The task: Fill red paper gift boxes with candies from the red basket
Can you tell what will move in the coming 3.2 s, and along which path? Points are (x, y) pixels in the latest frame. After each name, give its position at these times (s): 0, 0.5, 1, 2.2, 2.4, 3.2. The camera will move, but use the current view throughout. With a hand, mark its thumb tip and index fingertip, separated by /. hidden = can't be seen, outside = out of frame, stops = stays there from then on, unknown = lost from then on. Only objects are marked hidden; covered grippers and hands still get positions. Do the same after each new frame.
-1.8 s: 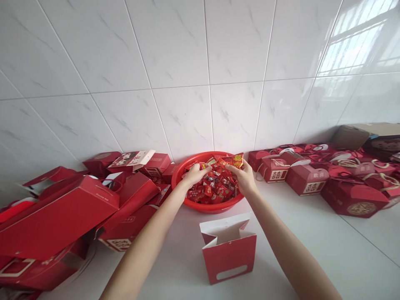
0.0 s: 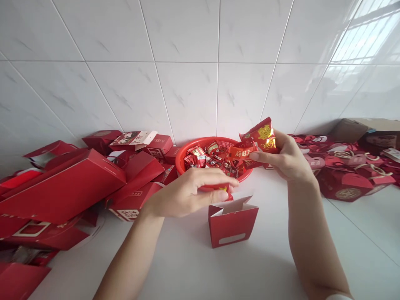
red paper gift box with window: (233, 223) (231, 219) (221, 202) (221, 207) stops
bunch of red and gold candy packets: (256, 142) (264, 148) (246, 157) (221, 172) (231, 162) (222, 186)
left hand: (231, 192)/(242, 188) (226, 198)/(234, 202) (221, 185)/(216, 179) (222, 204)/(216, 188) (223, 201)/(222, 187) (221, 202)/(225, 190)
right hand: (249, 154)/(251, 142) (259, 168)/(255, 148) (239, 172)/(235, 156) (220, 181)/(215, 172) (225, 174)/(224, 159) (223, 190)/(217, 200)

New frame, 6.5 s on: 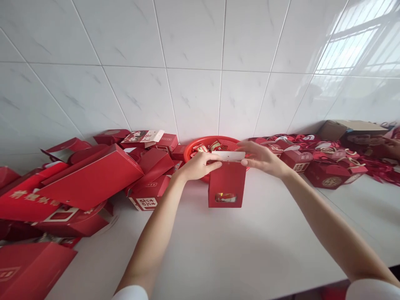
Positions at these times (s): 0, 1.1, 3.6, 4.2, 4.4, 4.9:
red paper gift box with window: (226, 182) (240, 191) hidden hidden hidden hidden
red paper gift box with window: (93, 178) (93, 178) (127, 172) (188, 188) (215, 196) (207, 211)
bunch of red and gold candy packets: (226, 197) (241, 200) hidden hidden hidden hidden
left hand: (222, 165)/(226, 168) (232, 171)/(236, 172) (138, 159)/(132, 152) (187, 191)/(210, 183) (239, 218)/(241, 219) (221, 199)/(232, 199)
right hand: (239, 161)/(233, 147) (248, 168)/(240, 170) (246, 191)/(242, 183) (242, 196)/(235, 192) (242, 209)/(228, 203) (234, 218)/(231, 191)

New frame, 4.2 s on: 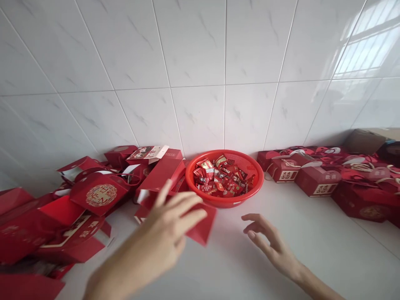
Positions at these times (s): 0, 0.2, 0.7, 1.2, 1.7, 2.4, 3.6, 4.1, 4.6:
red paper gift box with window: (184, 217) (217, 227) (205, 251) (198, 239) (221, 245) (231, 238) (228, 232) (226, 234) (224, 235)
left hand: (181, 223)/(209, 213) (245, 265)/(248, 266) (220, 238)/(235, 238) (164, 240)/(186, 220) (195, 209)/(217, 207) (208, 228)/(223, 230) (212, 199)/(221, 197) (223, 198)/(230, 187) (232, 202)/(237, 191)
right hand: (251, 229)/(243, 221) (249, 251)/(233, 237) (240, 259)/(238, 219) (235, 267)/(238, 218) (256, 278)/(234, 245) (243, 247)/(241, 231) (240, 249)/(245, 250) unknown

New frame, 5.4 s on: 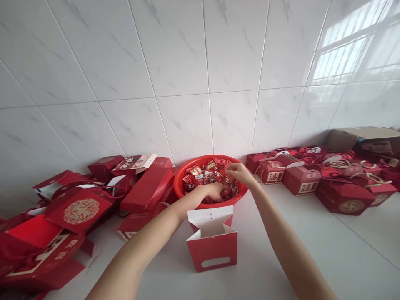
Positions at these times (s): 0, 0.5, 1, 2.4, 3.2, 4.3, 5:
left hand: (221, 204)/(225, 199) (224, 205)/(231, 201) (232, 200)/(234, 197) (219, 161)/(223, 165) (221, 174)/(221, 167) (216, 168)/(214, 169) (213, 163)/(209, 158)
right hand: (226, 172)/(225, 173) (226, 173)/(225, 174) (226, 172)/(225, 174) (225, 166)/(232, 166) (233, 158)/(234, 162) stops

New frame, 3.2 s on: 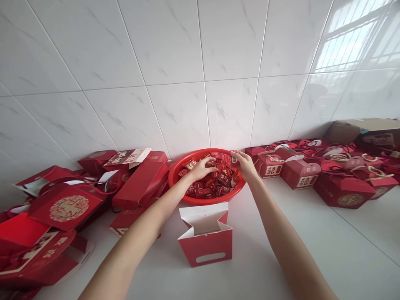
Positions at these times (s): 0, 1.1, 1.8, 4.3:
bunch of red and white candy packets: (234, 160) (234, 160) (233, 160) (223, 154)
left hand: (218, 169)/(218, 161) (213, 162)/(210, 163) (209, 157)/(205, 151) (154, 184)/(158, 194)
right hand: (229, 151)/(230, 155) (229, 151)/(231, 156) (228, 152)/(229, 156) (223, 157)/(227, 159)

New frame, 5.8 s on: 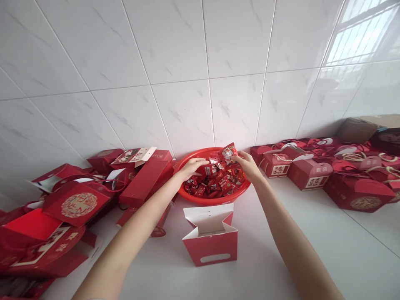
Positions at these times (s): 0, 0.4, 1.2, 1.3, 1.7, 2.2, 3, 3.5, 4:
bunch of red and white candy packets: (229, 152) (229, 152) (229, 153) (229, 153) (229, 153) (229, 154) (228, 153) (222, 155) (213, 167)
small dark red wrapped candies: hidden hidden hidden hidden hidden hidden (208, 162) (204, 154) (190, 162)
left hand: (211, 164)/(209, 162) (205, 168)/(207, 160) (205, 183)/(204, 183) (206, 179)/(204, 181) (200, 186)/(209, 179) (209, 186)/(213, 182) (215, 166)/(214, 162) (215, 155)/(209, 163) (205, 163)/(205, 167)
right hand: (229, 157)/(230, 155) (229, 157)/(230, 156) (229, 157)/(229, 156) (229, 157)/(229, 156) (229, 157)/(229, 156) (229, 158)/(229, 156) (229, 157)/(228, 156) (220, 158)/(218, 157) (212, 181)/(205, 172)

